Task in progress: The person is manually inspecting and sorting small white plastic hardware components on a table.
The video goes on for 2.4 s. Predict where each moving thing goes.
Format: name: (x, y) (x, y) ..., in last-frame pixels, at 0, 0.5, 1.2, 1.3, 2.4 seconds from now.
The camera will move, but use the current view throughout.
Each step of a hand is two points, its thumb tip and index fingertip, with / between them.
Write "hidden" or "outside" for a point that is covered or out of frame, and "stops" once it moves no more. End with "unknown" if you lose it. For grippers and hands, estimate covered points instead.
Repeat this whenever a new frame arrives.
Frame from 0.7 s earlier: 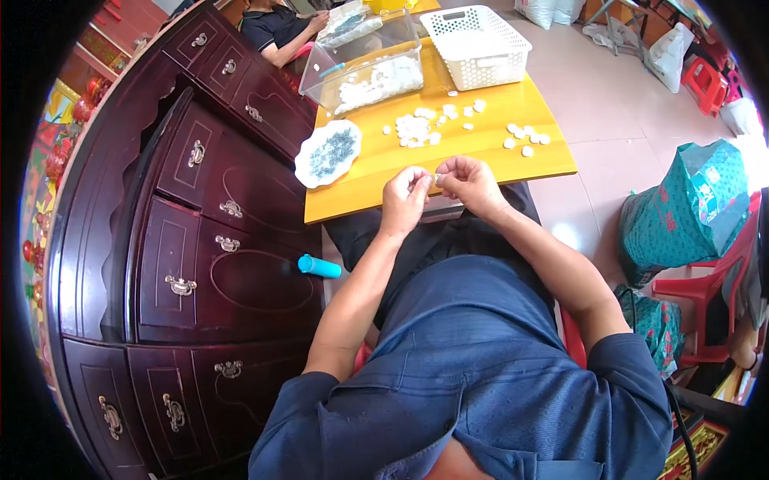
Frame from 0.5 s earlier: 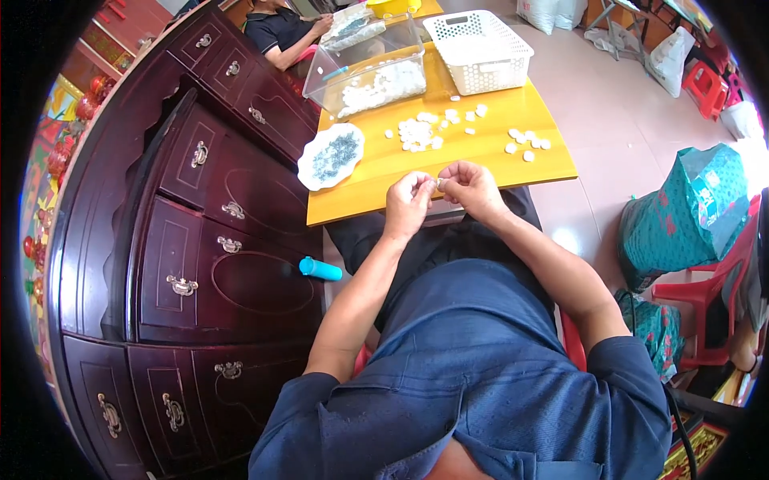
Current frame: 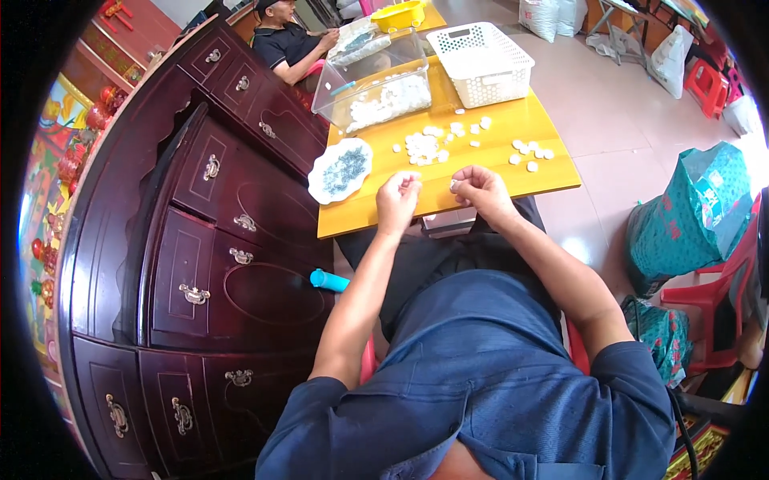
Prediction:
left hand: (418, 181)/(417, 177) (415, 158)/(416, 153) (421, 190)/(422, 183) (423, 191)/(423, 183) (436, 199)/(435, 188)

